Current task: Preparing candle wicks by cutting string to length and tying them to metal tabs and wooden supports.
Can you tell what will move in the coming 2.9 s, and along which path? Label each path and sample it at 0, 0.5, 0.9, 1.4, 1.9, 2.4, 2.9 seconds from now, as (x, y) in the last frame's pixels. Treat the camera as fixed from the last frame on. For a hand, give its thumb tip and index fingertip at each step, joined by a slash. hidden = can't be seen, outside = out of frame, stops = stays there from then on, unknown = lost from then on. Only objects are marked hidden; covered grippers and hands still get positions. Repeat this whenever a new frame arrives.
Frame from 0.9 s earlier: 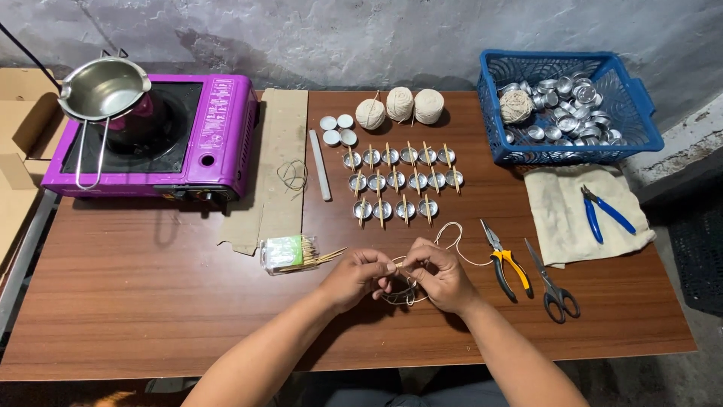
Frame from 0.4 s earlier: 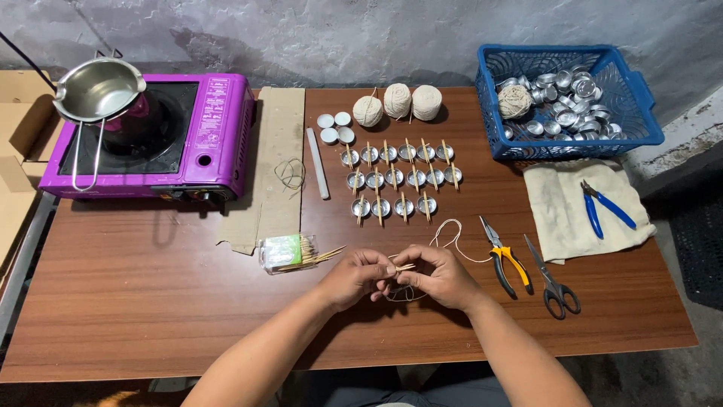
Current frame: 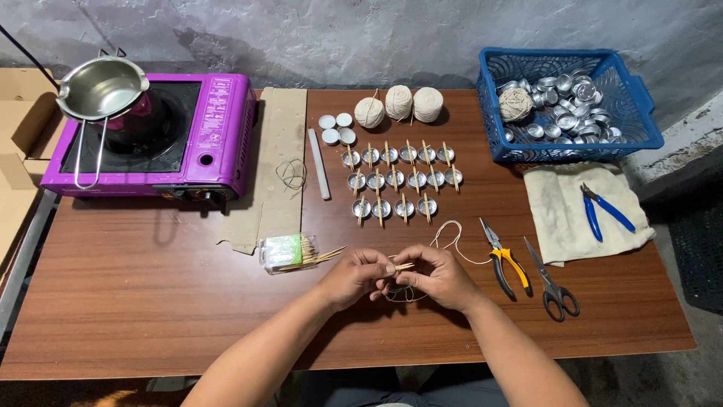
right hand: (395, 280)/(393, 262) (391, 280)/(390, 262) (396, 278)/(394, 264) (397, 276)/(395, 264) (400, 265)/(390, 259) stops

